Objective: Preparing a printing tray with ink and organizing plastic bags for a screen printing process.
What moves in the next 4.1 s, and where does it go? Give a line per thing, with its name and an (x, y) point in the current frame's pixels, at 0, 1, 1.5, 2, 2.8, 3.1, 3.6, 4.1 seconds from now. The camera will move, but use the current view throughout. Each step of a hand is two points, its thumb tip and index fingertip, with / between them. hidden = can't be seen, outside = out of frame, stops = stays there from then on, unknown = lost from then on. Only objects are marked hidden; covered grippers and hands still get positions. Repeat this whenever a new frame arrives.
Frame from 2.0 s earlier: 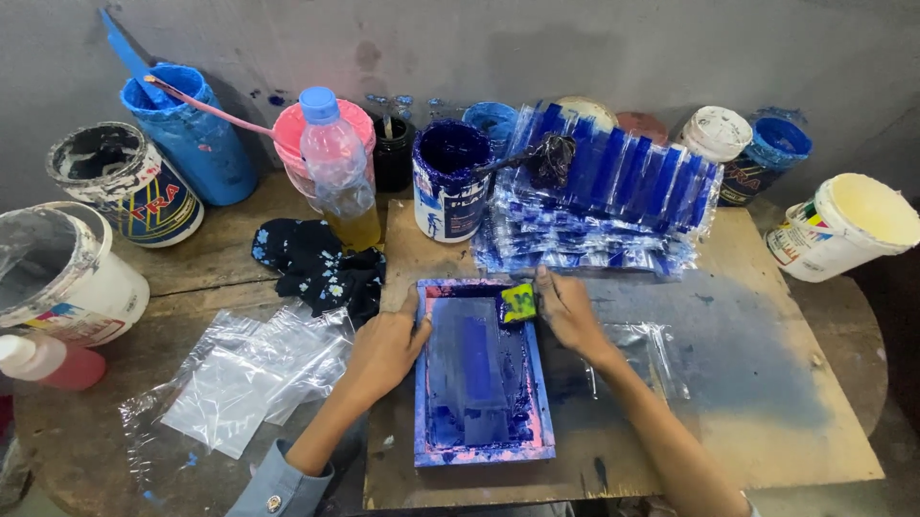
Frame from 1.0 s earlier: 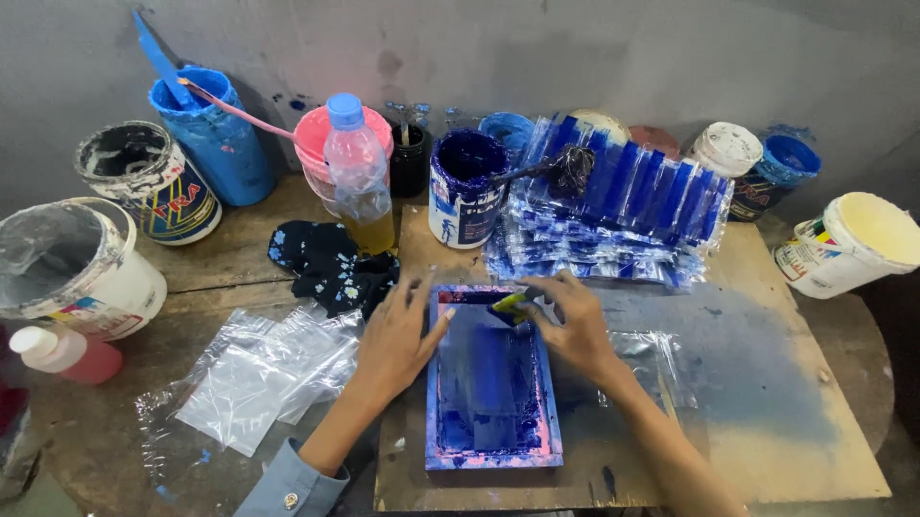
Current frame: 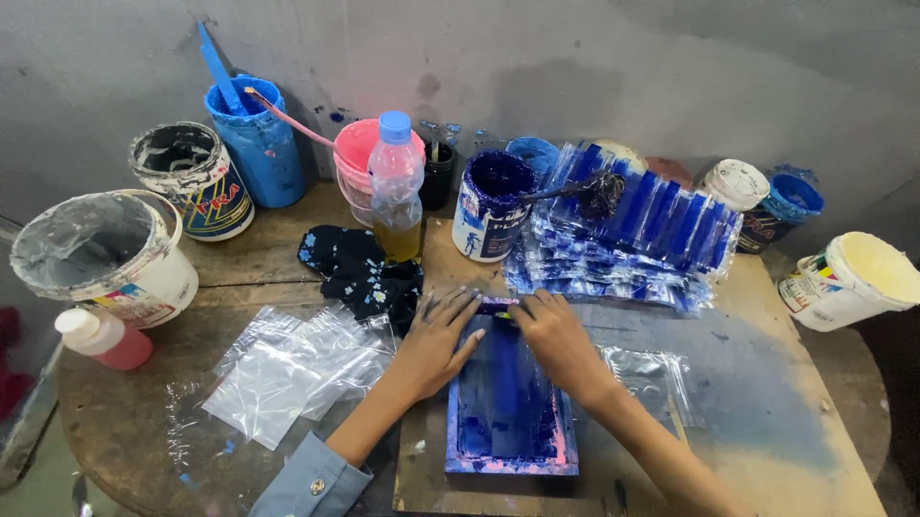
small yellow-green squeegee: (502, 313) (509, 407) (521, 391) (514, 395) (510, 395) (506, 382) (501, 327) (527, 305)
right hand: (523, 318)/(509, 312) (512, 441)/(510, 406) (538, 398)/(525, 375) (515, 399)/(509, 375) (513, 398)/(509, 373) (509, 381)/(503, 358) (508, 327)/(502, 311) (530, 304)/(529, 290)

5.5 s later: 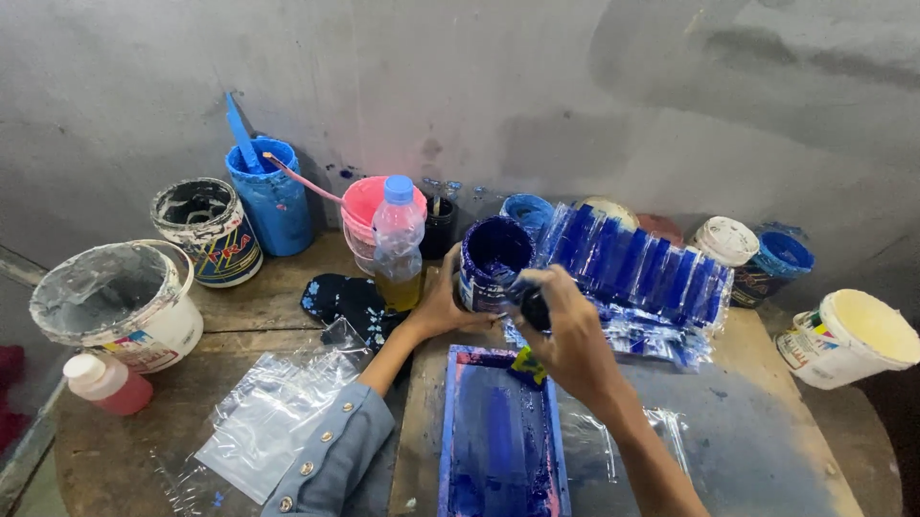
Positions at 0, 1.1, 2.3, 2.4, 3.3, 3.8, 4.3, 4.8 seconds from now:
white can of dark blue ink: (493, 266) (486, 285) stops
long ink-stained spatula with black handle: (516, 292) (554, 307) (548, 322) (549, 324) (548, 315) (556, 317) (545, 318) (548, 319)
right hand: (510, 317)/(518, 287) (584, 302)/(585, 312) (579, 317)/(581, 333) (584, 315)/(586, 332) (591, 312)/(585, 331) (601, 297)/(597, 316) (575, 321)/(572, 329) (596, 304)/(592, 322)

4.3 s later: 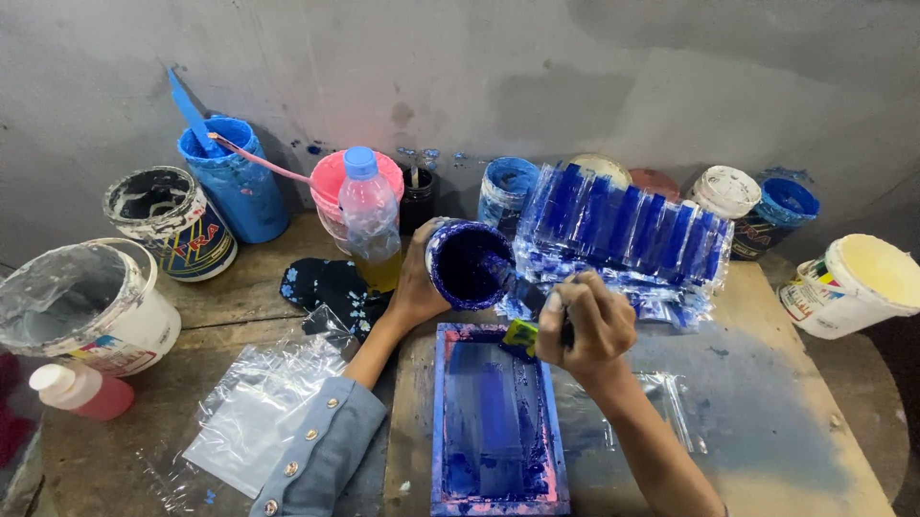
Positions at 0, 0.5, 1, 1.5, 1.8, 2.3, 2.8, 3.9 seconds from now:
long ink-stained spatula with black handle: (528, 294) (531, 295) (542, 287) (547, 291) (541, 294) (541, 296) (543, 276) (535, 285)
right hand: (556, 298)/(554, 306) (577, 278)/(575, 297) (574, 283)/(571, 297) (595, 272)/(589, 287) (569, 301)/(565, 304) (568, 334)/(567, 298) (586, 297)/(588, 303) (569, 304)/(581, 318)

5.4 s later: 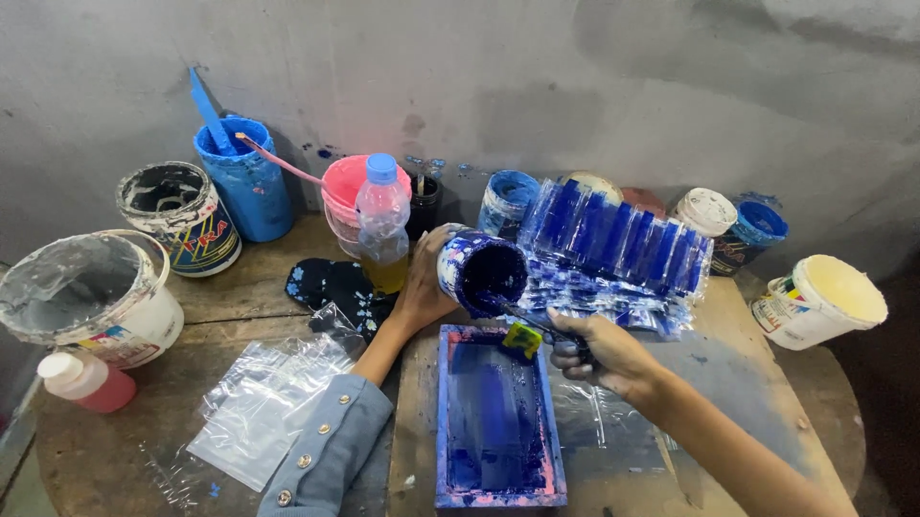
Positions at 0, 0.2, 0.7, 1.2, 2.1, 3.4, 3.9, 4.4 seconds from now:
white can of dark blue ink: (482, 273) (481, 273) (477, 271) (479, 272) (472, 257) (467, 245) stops
long ink-stained spatula with black handle: (535, 322) (532, 317) (546, 308) (564, 291) (532, 207) (517, 202) (602, 212) (613, 214)
left hand: (479, 292)/(452, 235) (479, 292)/(451, 236) (477, 288)/(447, 235) (482, 294)/(449, 236) (479, 292)/(444, 224) (480, 289)/(431, 222) (479, 294)/(432, 227) (478, 294)/(433, 229)
right hand: (549, 311)/(556, 337) (546, 311)/(552, 332) (574, 318)/(567, 329) (584, 304)/(588, 315) (540, 153)/(561, 167) (522, 141)/(542, 158) (708, 169)/(697, 205) (754, 199)/(735, 224)

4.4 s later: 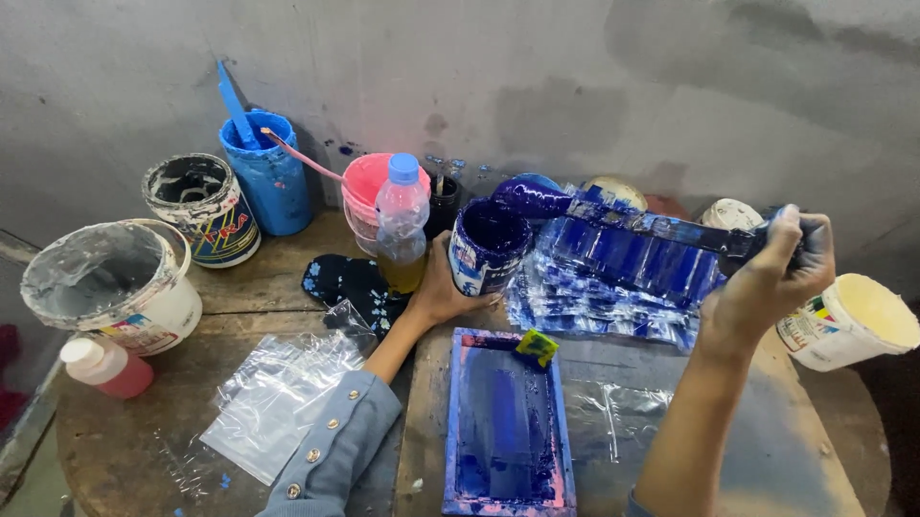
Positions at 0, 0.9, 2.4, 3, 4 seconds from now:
long ink-stained spatula with black handle: (643, 224) (704, 339) (587, 326) (573, 331) (589, 328)
right hand: (796, 216)/(774, 242) (880, 284)/(873, 310) (615, 267)/(616, 297) (586, 270)/(596, 294) (616, 268)/(626, 295)

